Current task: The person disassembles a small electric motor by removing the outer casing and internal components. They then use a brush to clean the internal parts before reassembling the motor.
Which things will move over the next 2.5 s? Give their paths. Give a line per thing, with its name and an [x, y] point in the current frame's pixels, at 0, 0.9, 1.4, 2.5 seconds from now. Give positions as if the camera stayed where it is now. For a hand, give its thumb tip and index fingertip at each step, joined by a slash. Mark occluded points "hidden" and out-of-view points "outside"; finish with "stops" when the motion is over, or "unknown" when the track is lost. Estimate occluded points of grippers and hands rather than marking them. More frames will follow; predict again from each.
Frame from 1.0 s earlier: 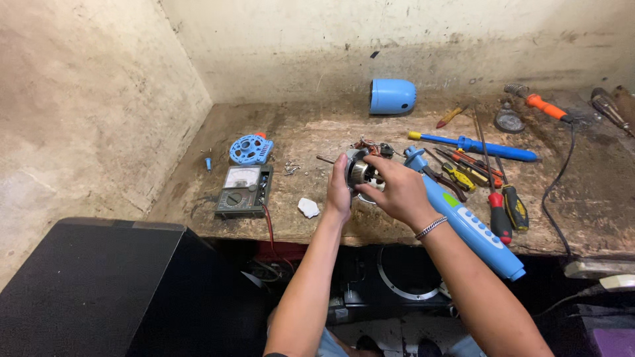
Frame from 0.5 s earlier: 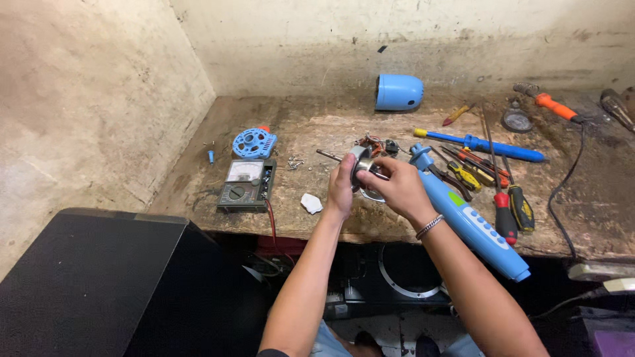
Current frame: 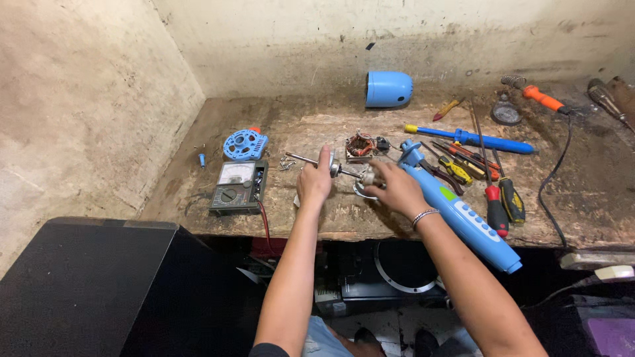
metal motor housing with white gearbox: [368, 182] [382, 154] [368, 174] [369, 172]
left hand: [332, 146]/[322, 170] [335, 156]/[328, 151] [382, 186]/[356, 168] [380, 191]/[356, 171]
right hand: [364, 190]/[370, 163] [377, 173]/[397, 156] [388, 184]/[386, 179] [433, 114]/[437, 112]

